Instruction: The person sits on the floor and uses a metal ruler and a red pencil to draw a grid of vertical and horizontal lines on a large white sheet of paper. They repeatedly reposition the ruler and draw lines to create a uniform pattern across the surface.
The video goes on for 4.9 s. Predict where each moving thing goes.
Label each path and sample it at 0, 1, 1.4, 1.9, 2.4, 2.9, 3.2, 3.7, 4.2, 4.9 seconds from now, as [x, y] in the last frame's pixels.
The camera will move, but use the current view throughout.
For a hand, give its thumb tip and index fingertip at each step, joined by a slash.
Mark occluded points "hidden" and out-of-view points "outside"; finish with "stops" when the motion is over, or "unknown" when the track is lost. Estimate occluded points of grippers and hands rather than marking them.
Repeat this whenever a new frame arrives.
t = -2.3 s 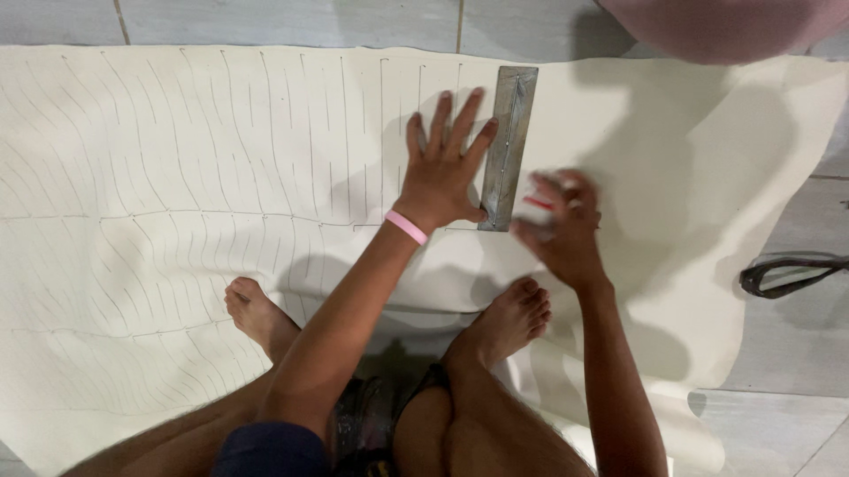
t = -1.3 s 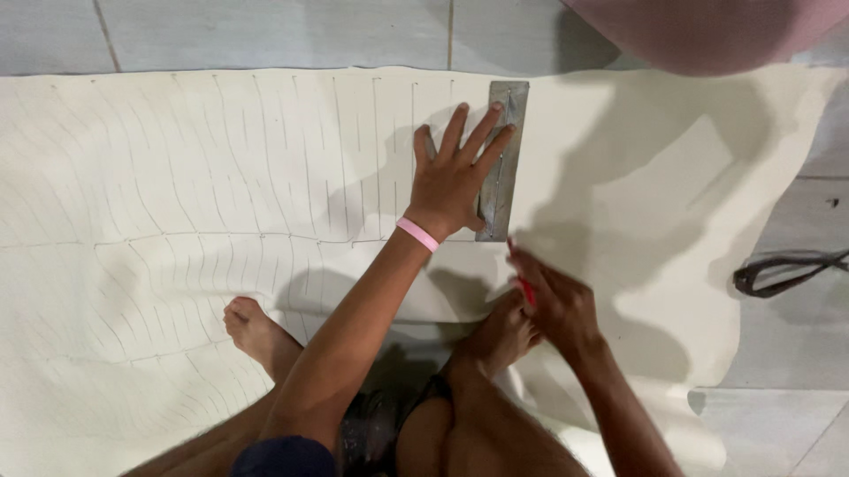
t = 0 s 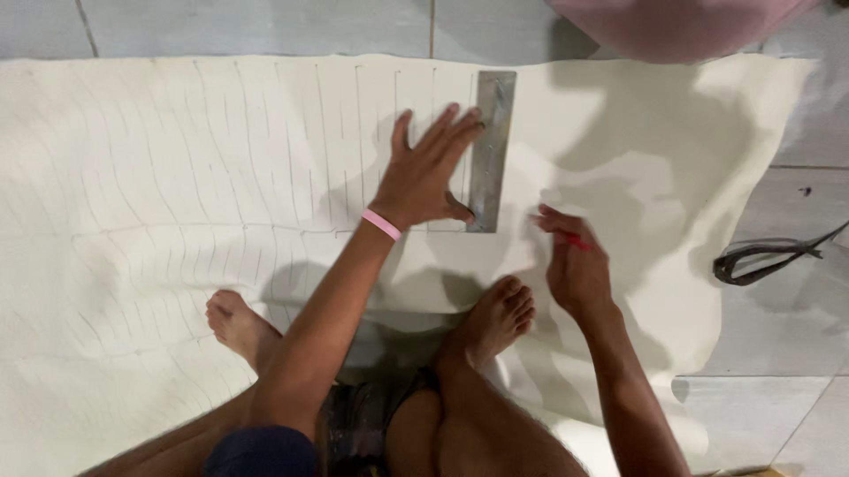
metal ruler: [490, 151] [516, 157] [516, 155] [514, 157] [515, 156] [515, 154] [513, 156] [519, 160] [536, 163] [555, 155]
red pencil: [568, 237] [558, 219] [558, 217] [587, 190] [592, 121] [547, 265] [525, 274] [541, 149] [624, 234] [588, 218]
left hand: [472, 230]/[482, 128] [495, 224]/[502, 134] [497, 222]/[502, 132] [493, 222]/[505, 139] [494, 226]/[522, 140] [495, 224]/[523, 137] [492, 224]/[522, 136] [493, 228]/[512, 128] [518, 231]/[532, 132] [529, 221]/[540, 133]
right hand: [557, 231]/[543, 222] [516, 247]/[530, 196] [515, 245]/[528, 195] [555, 207]/[576, 174] [594, 117]/[579, 103] [540, 267]/[534, 240] [525, 275]/[518, 253] [543, 164]/[539, 137] [608, 228]/[602, 213] [549, 247]/[570, 196]

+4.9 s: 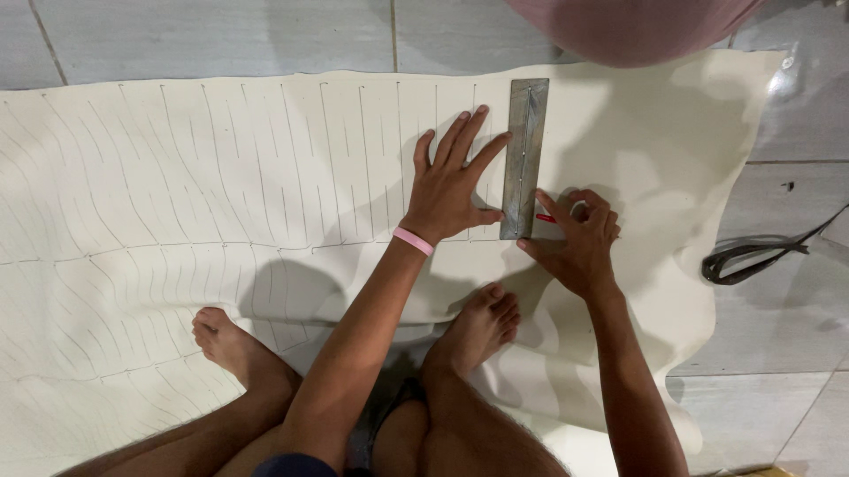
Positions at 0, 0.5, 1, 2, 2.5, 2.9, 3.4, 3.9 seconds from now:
metal ruler: [523, 159] [521, 159] [519, 160] [518, 159] [517, 156] [520, 162] [557, 160] [551, 155]
red pencil: [557, 220] [555, 221] [600, 187] [553, 279] [576, 264] [532, 209] [603, 220] [585, 217]
left hand: [500, 224]/[505, 138] [500, 227]/[507, 140] [502, 230]/[511, 143] [499, 230]/[527, 134] [500, 228]/[524, 126] [503, 230]/[514, 124] [531, 228]/[547, 132] [528, 224]/[533, 130]
right hand: [522, 249]/[539, 198] [522, 247]/[537, 199] [570, 202]/[588, 175] [551, 278]/[539, 254] [576, 262]/[569, 243] [540, 220]/[527, 196] [577, 238]/[585, 200] [550, 243]/[567, 188]

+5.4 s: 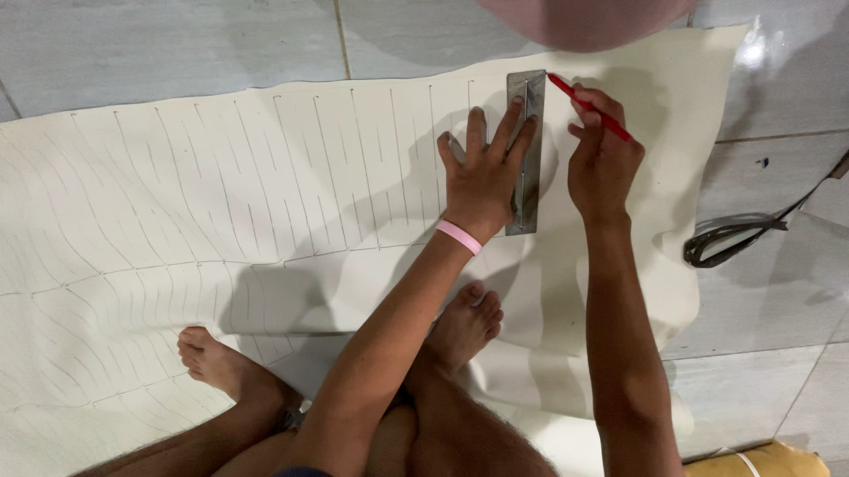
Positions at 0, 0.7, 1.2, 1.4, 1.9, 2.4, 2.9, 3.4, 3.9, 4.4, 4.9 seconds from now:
metal ruler: [524, 152] [526, 147] [526, 150] [529, 149] [555, 149] [551, 144] stops
red pencil: [590, 107] [563, 265] [545, 167] [553, 275] [592, 210] [590, 207] [590, 205] [635, 109] [620, 128] [593, 117] [566, 260]
left hand: [507, 218]/[531, 121] [510, 219]/[532, 116] [514, 227]/[522, 117] [512, 225]/[517, 115] [536, 219]/[540, 121] [534, 219]/[537, 120] [533, 219]/[536, 121] [525, 217]/[541, 130] [526, 219]/[549, 126] stops
right hand: [595, 104]/[581, 88] [571, 279]/[554, 249] [553, 185]/[543, 160] [558, 279]/[545, 254] [559, 240]/[575, 183] [551, 238]/[569, 183] [552, 237]/[570, 181] [654, 131]/[638, 103] [626, 127]/[614, 105] [595, 130]/[592, 101] [574, 272]/[565, 244]

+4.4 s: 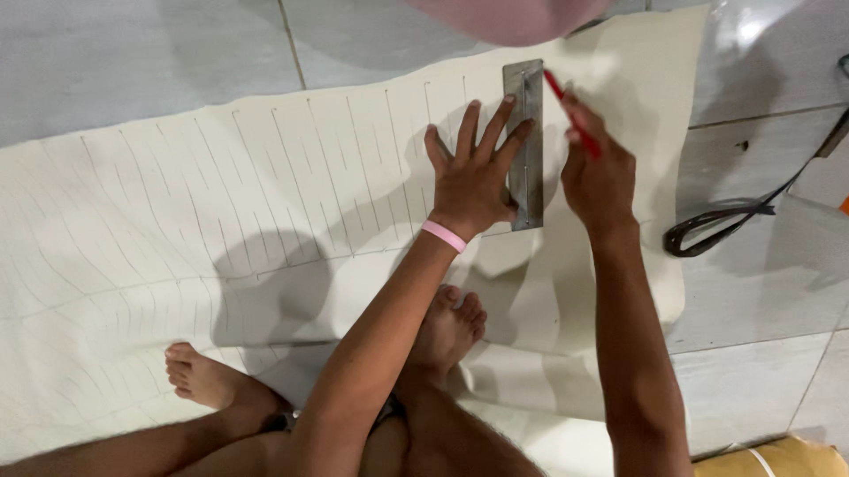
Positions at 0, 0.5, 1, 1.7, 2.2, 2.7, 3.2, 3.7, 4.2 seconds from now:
metal ruler: [525, 144] [526, 141] [525, 142] [540, 153] [546, 139] [545, 139] [537, 139] stops
red pencil: [572, 114] [552, 259] [610, 208] [615, 208] [616, 197] [615, 197] [668, 151] [603, 92] [583, 257]
left hand: [514, 223]/[528, 125] [512, 220]/[529, 122] [516, 224]/[517, 115] [529, 221]/[532, 116] [535, 215]/[528, 118] [534, 212]/[529, 117] [524, 214]/[529, 124] [522, 216]/[539, 109] [523, 213]/[538, 106]
right hand: [574, 127]/[569, 98] [562, 271]/[550, 244] [614, 206]/[599, 187] [605, 201]/[601, 192] [554, 236]/[565, 176] [553, 235]/[563, 176] [634, 146]/[654, 126] [607, 95]/[593, 77] [584, 261]/[575, 243]

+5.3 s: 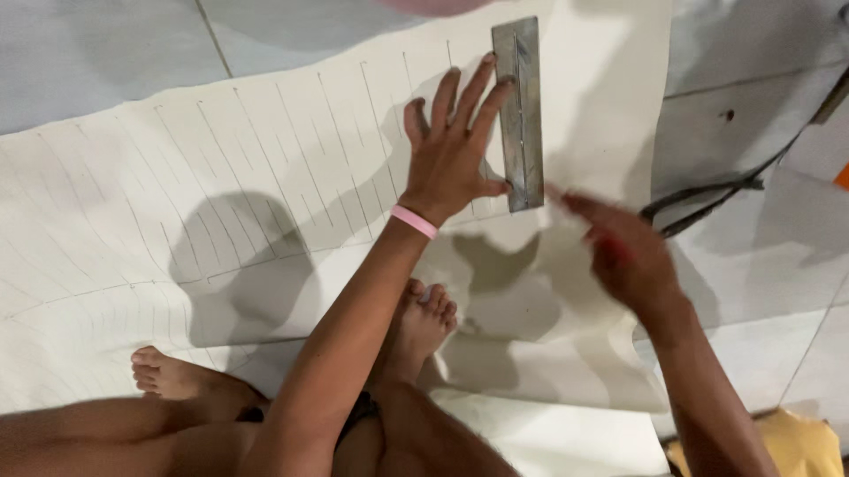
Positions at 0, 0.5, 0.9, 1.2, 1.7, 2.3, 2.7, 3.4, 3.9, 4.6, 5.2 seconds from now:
metal ruler: [520, 115] [549, 109] [547, 106] [547, 106] [538, 108] [539, 112] [535, 111] [544, 108] [540, 107] [552, 106] [572, 98]
red pencil: [592, 227] [604, 171] [602, 169] [601, 168] [720, 123] [614, 48] [614, 54] [602, 250] [630, 218] [629, 220] [629, 163]
left hand: [507, 199]/[506, 83] [534, 189]/[526, 79] [535, 190]/[527, 79] [534, 191]/[525, 81] [525, 194]/[523, 101] [524, 179]/[546, 76] [528, 193]/[544, 77] [528, 189]/[547, 78] [527, 192]/[540, 71] [534, 192]/[533, 87] [556, 185]/[547, 74]
right hand: [586, 226]/[570, 206] [560, 213]/[570, 146] [556, 213]/[567, 147] [555, 213]/[565, 147] [687, 111]/[686, 98] [620, 49]/[603, 21] [625, 53]/[607, 28] [603, 248]/[592, 234] [627, 210]/[615, 199] [626, 227]/[615, 208] [585, 202]/[594, 142]

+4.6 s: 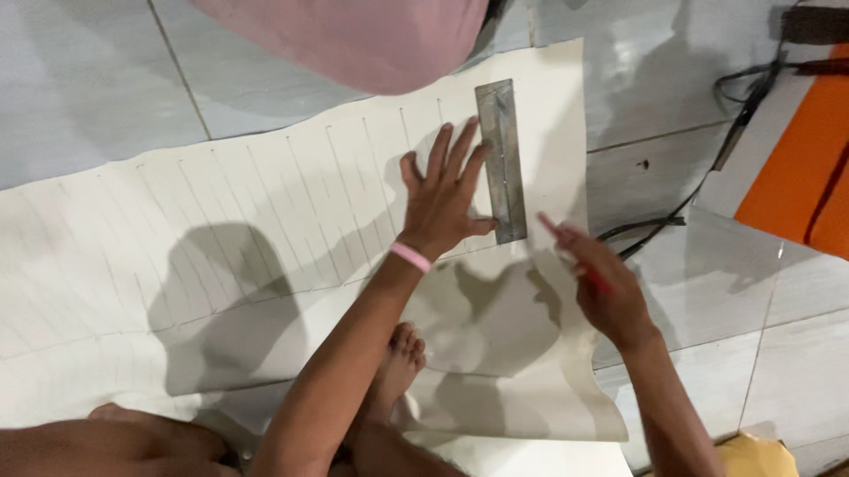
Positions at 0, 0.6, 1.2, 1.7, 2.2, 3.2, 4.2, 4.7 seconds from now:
metal ruler: [503, 162] [519, 154] [515, 150] [515, 147] [511, 156] [513, 154] [517, 157] [422, 183]
red pencil: [574, 256] [573, 206] [569, 202] [570, 200] [588, 117] [557, 266] [566, 276] [595, 232]
left hand: [494, 233]/[485, 146] [512, 227]/[495, 136] [514, 226]/[494, 132] [510, 223]/[496, 131] [505, 226]/[511, 136] [511, 229]/[523, 131] [511, 227]/[537, 152] [416, 233]/[394, 203]
right hand: [573, 261]/[562, 246] [539, 241]/[541, 189] [533, 237]/[534, 185] [535, 234]/[539, 184] [598, 130]/[584, 117] [560, 269]/[550, 251] [563, 282]/[552, 252] [568, 248]/[591, 238]

